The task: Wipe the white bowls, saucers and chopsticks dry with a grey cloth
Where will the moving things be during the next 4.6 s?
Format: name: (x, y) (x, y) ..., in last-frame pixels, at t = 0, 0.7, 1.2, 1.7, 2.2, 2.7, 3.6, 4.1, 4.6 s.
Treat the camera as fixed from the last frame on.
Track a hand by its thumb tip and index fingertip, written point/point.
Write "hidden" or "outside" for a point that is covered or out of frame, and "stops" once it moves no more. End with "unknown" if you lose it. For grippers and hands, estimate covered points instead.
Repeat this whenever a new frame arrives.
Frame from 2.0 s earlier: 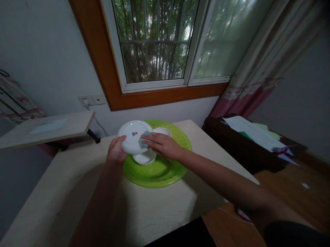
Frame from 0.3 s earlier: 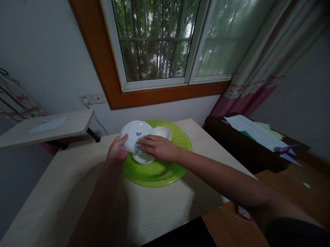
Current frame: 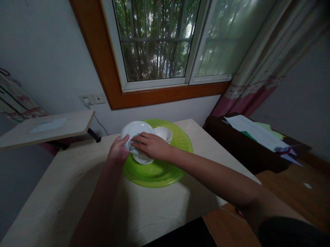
white saucer with red and blue logo: (137, 134) (137, 135) (137, 136) (140, 140) (141, 141) (141, 137) (133, 132) (139, 134) (143, 139)
grey cloth: (133, 143) (133, 143) (147, 140) (139, 139) (136, 134) (154, 130) (146, 130) (160, 132) (160, 128)
left hand: (130, 134)/(132, 131) (130, 135)/(132, 132) (128, 135)/(130, 130) (133, 136)/(134, 131) (135, 139)/(133, 135) (128, 135)/(130, 132) (120, 134)/(124, 128) (125, 134)/(128, 129) (137, 138)/(132, 132)
right hand: (138, 150)/(131, 146) (138, 149)/(131, 146) (153, 148)/(145, 144) (143, 143)/(136, 140) (141, 140)/(133, 137) (153, 124)/(150, 123) (149, 136)/(144, 132) (156, 121)/(153, 125) (151, 129)/(152, 126)

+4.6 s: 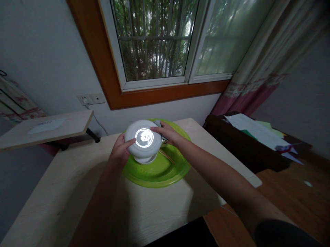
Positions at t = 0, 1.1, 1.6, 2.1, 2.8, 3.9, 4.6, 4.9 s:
grey cloth: (160, 128) (154, 127) (149, 127) (140, 131) (141, 131) (160, 130) (153, 128) (149, 133)
left hand: (137, 139)/(132, 132) (137, 145)/(130, 137) (138, 145)/(130, 139) (140, 148)/(132, 140) (140, 147)/(132, 141) (128, 134)/(132, 130) stops
right hand: (151, 129)/(152, 126) (148, 135)/(148, 124) (149, 129)/(144, 124) (143, 138)/(136, 133) (143, 136)/(136, 131) (154, 125)/(154, 124) (155, 132)/(149, 127) (154, 139)/(145, 133)

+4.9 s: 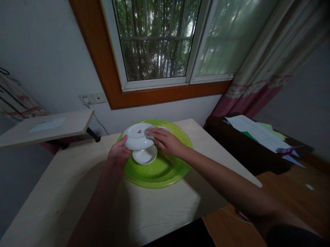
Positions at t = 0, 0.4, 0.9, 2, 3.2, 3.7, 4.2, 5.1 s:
grey cloth: (149, 134) (149, 134) (149, 134) (149, 138) (150, 138) (145, 144) (144, 144) (154, 138)
right hand: (154, 140)/(145, 134) (153, 144)/(145, 136) (153, 143)/(144, 136) (153, 144)/(145, 139) (152, 146)/(144, 142) (150, 151)/(141, 147) (149, 151)/(139, 147) (157, 142)/(151, 140)

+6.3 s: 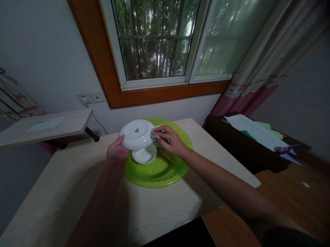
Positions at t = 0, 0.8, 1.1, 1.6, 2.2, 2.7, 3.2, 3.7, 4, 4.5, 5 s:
white saucer with red and blue logo: (137, 134) (138, 134) (139, 134) (144, 138) (146, 139) (146, 138) (141, 134) (140, 134) (144, 135) (147, 138) (151, 146)
grey cloth: (154, 135) (153, 136) (154, 135) (156, 132) (151, 134) (146, 140) (152, 134) (166, 135) (165, 141) (165, 150) (172, 150)
left hand: (125, 136)/(127, 129) (125, 136)/(128, 130) (126, 136)/(128, 129) (134, 138)/(133, 130) (139, 140)/(134, 136) (141, 141)/(135, 136) (136, 137)/(129, 134) (129, 136)/(126, 133) (133, 137)/(132, 130) (139, 141)/(136, 132) (144, 142)/(138, 133)
right hand: (158, 139)/(151, 135) (157, 142)/(150, 138) (159, 140)/(151, 136) (161, 134)/(154, 130) (154, 139)/(149, 135) (152, 147)/(142, 143) (157, 139)/(150, 135) (170, 126)/(165, 125) (162, 126)/(160, 132) (159, 129)/(160, 133) (159, 130)/(158, 133)

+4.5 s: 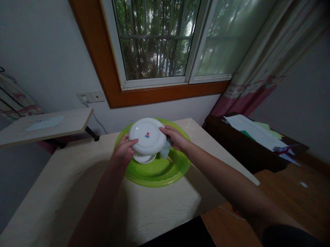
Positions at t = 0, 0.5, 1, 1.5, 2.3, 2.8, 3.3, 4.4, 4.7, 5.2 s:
white saucer with red and blue logo: (147, 137) (151, 144) (152, 152) (153, 154) (146, 147) (143, 142) stops
grey cloth: (166, 149) (172, 149) (173, 149) (165, 143) (155, 134) (156, 132) (152, 133) (156, 133) stops
left hand: (139, 139)/(137, 131) (144, 141)/(138, 132) (147, 148)/(142, 139) (149, 152)/(143, 145) (144, 143)/(136, 140) (140, 139)/(132, 135) (143, 143)/(135, 138) (143, 143)/(135, 138) (138, 139)/(131, 134) (142, 141)/(135, 137)
right hand: (160, 128)/(160, 132) (160, 129)/(159, 132) (157, 137)/(156, 139) (155, 134)/(156, 139) (158, 133)/(155, 129) (159, 130)/(155, 127) (156, 132)/(152, 128) (156, 133)/(156, 128) stops

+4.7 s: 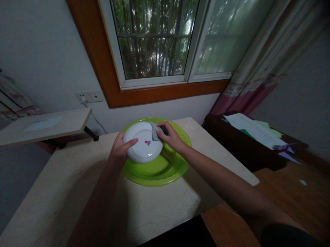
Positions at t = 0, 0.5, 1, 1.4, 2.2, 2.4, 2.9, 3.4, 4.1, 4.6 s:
grey cloth: (156, 132) (157, 133) (157, 133) (157, 133) (157, 133) (157, 133) (157, 133) (157, 133) (160, 129) (163, 130)
left hand: (138, 138)/(131, 134) (142, 141)/(134, 137) (142, 142)/(134, 137) (142, 142)/(134, 137) (143, 143)/(135, 138) (142, 143)/(134, 138) (142, 143)/(134, 137) (142, 143)/(135, 137) (138, 138)/(130, 134) (139, 138)/(130, 134)

